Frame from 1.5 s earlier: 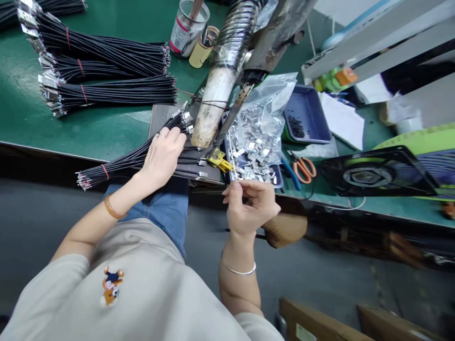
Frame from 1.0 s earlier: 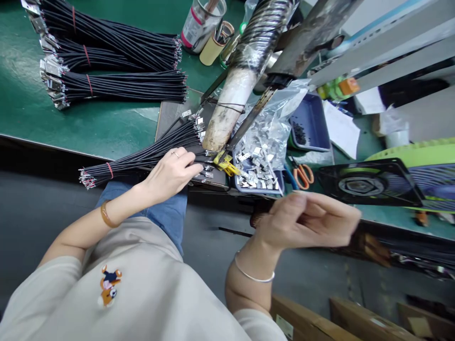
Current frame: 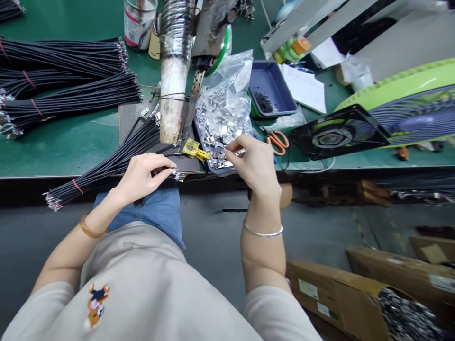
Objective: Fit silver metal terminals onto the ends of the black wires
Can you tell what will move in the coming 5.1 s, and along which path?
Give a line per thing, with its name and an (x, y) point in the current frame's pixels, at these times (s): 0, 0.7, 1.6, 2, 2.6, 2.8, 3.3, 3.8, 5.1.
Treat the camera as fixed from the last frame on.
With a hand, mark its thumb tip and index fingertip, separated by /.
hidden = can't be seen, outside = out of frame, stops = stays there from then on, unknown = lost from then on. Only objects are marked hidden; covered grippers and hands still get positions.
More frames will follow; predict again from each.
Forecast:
small silver metal terminal: hidden hidden (178, 164) (178, 161) (187, 160) (182, 160) (183, 155) stops
left hand: (173, 170)/(174, 172) (172, 166)/(173, 171) (177, 170)/(175, 174) (174, 169)/(174, 172) (178, 166)/(181, 168) (179, 163)/(180, 167) (179, 158)/(181, 160) stops
right hand: (225, 152)/(229, 155) (230, 144)/(232, 151) (180, 170)/(178, 171) (179, 169)/(178, 171) (192, 169)/(194, 170) (186, 171)/(189, 175) (188, 166)/(188, 171) (188, 168)/(189, 176) (187, 163)/(186, 164)

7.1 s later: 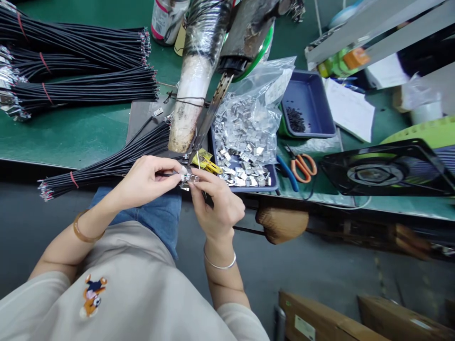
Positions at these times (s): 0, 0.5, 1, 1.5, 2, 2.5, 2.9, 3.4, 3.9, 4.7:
left hand: (181, 178)/(183, 183) (175, 181)/(174, 190) (180, 181)/(184, 184) (174, 177)/(171, 191) (178, 181)/(182, 183) (182, 175)/(180, 183) (182, 170)/(179, 179) (182, 170)/(180, 179) (182, 169)/(182, 177) (182, 167)/(185, 174)
right hand: (190, 183)/(189, 186) (198, 187)/(196, 181) (215, 194)/(214, 194) (180, 183)/(178, 181) (187, 180)/(188, 185) (203, 179)/(204, 179) (200, 186)/(205, 178) (194, 177)/(193, 180) (194, 172)/(193, 179) (190, 174)/(192, 182)

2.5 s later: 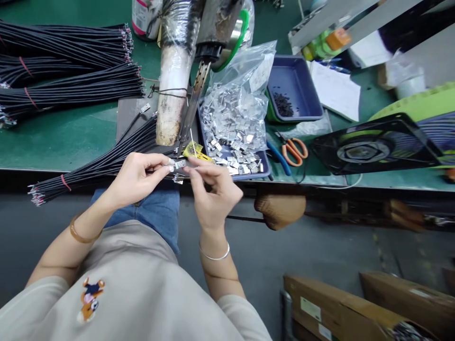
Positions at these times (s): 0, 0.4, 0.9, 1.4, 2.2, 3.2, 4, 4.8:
black wire bundle with silver terminals: (102, 166) (102, 166) (102, 166) (102, 166) (102, 166) (110, 169) (115, 166) (106, 205)
left hand: (172, 169)/(172, 178) (172, 165)/(171, 174) (172, 165)/(171, 174) (172, 163)/(173, 172) (171, 162)/(176, 168) (115, 181)/(126, 171) (92, 218)/(95, 226) (80, 231)/(80, 225)
right hand: (193, 171)/(194, 171) (191, 179)/(195, 170) (184, 170)/(183, 173) (184, 165)/(184, 172) (180, 168)/(182, 175) (155, 202)/(149, 186) (86, 192)/(75, 170) unknown

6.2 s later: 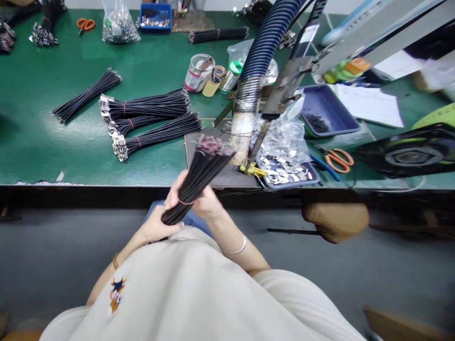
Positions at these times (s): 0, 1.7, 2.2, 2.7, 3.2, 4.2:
black wire bundle with silver terminals: (193, 185) (149, 197) (138, 205) (173, 194) (178, 188) (167, 179)
right hand: (194, 204)/(180, 194) (128, 231)/(129, 245) (137, 222)/(132, 214) (180, 192)/(166, 172) (187, 180)/(174, 166) (150, 185)/(144, 178)

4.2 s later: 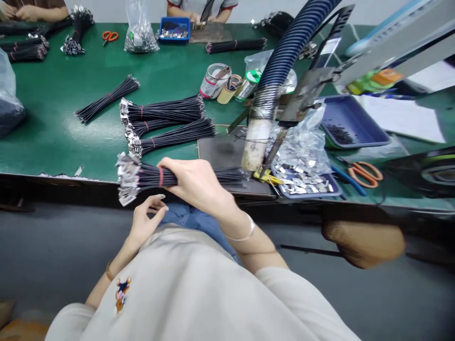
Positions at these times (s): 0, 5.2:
black wire bundle with silver terminals: (181, 177) (183, 146)
left hand: (166, 209)/(165, 199) (167, 172)/(159, 154)
right hand: (164, 182)/(159, 174) (264, 233)/(253, 226)

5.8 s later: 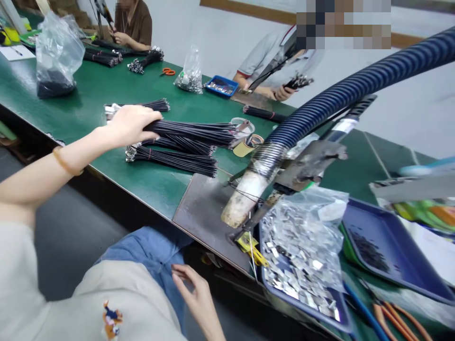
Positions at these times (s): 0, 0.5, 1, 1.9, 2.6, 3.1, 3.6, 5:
black wire bundle with bare ends: (142, 107) (142, 107) (139, 103) hidden (143, 244) (150, 250) (153, 255) (230, 322)
left hand: (158, 137)/(159, 125) (160, 100)/(158, 95) (137, 113)/(130, 103) unknown
right hand: (173, 272)/(170, 268) (173, 275)/(171, 273) (174, 269)/(172, 268) (157, 267)/(154, 262) (159, 228)/(162, 230) (167, 237)/(169, 239) (172, 243)/(173, 240) outside/(234, 319)

